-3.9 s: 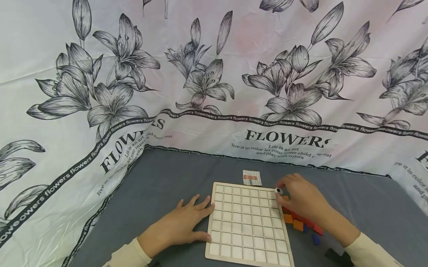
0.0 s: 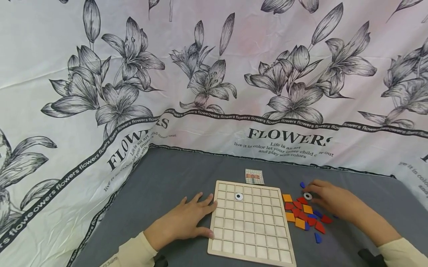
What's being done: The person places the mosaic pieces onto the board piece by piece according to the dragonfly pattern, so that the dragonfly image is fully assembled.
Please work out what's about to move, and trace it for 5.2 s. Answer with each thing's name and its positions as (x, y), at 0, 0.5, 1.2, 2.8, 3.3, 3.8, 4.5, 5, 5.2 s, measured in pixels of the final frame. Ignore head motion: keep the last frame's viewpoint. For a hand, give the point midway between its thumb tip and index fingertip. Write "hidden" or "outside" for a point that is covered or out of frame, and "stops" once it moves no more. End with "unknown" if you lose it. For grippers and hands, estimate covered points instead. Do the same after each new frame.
white eye tile: (308, 196) (309, 197) (308, 198) (250, 196) stops
right hand: (307, 197) (309, 199) (308, 198) (253, 197) (250, 197) (250, 198) (261, 195) (292, 196) (299, 199)

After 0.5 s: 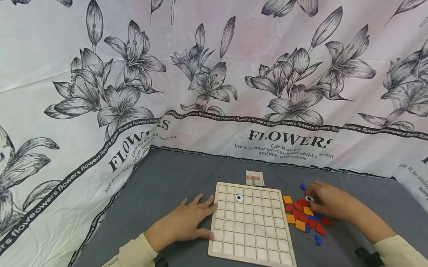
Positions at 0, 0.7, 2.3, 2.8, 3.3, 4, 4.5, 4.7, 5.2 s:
white eye tile: (309, 199) (308, 199) (250, 197) stops
right hand: (309, 201) (308, 200) (253, 198) (251, 198) (250, 199) (261, 196) (292, 197) (300, 200) (302, 203)

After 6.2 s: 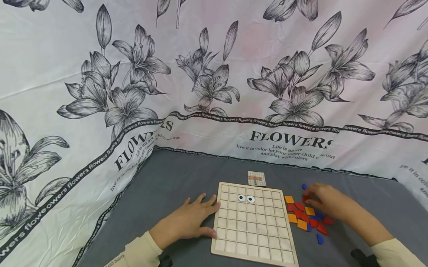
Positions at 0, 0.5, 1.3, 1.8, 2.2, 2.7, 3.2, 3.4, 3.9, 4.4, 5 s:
red quarter-circle tile: (306, 199) (305, 200) (248, 204) (241, 206) stops
right hand: (306, 201) (307, 200) (253, 203) (245, 205) (244, 206) (246, 209) (249, 213) (250, 214) (269, 213) (291, 207) (306, 209)

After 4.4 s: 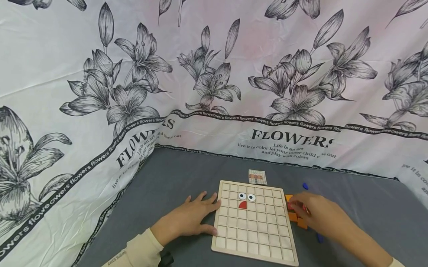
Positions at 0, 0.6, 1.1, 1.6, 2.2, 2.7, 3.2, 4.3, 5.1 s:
red quarter-circle tile: (328, 219) (328, 219) (328, 219) (327, 218) (319, 209) (280, 202) (255, 205) (251, 206) (250, 206)
right hand: (291, 206) (306, 208) (323, 212) (325, 219) (318, 210) (280, 199) (258, 203) (253, 205) (256, 214)

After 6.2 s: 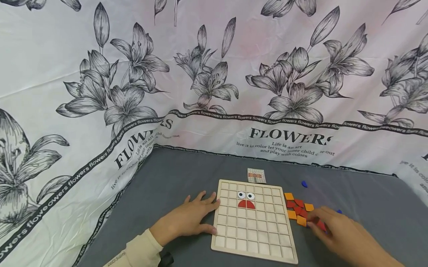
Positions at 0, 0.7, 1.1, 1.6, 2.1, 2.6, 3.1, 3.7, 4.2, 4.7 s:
red quarter-circle tile: (299, 202) (299, 202) (299, 202) (299, 201) (298, 200) (295, 200) (253, 213) (242, 215) stops
right hand: (307, 223) (306, 215) (300, 205) (299, 204) (300, 202) (295, 203) (256, 214) (244, 217) (246, 222) (246, 219)

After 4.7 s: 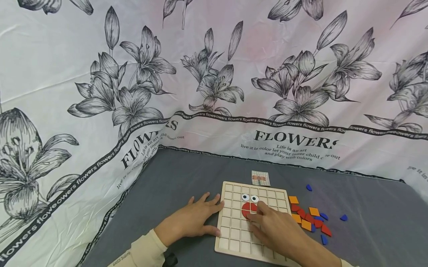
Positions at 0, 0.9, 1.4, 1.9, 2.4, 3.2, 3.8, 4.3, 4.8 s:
red quarter-circle tile: (295, 208) (295, 208) (295, 208) (294, 207) (294, 203) (296, 203) (281, 209) (258, 216) (257, 220)
right hand: (250, 221) (283, 218) (298, 212) (293, 210) (294, 207) (296, 202) (282, 209) (261, 217) (262, 219)

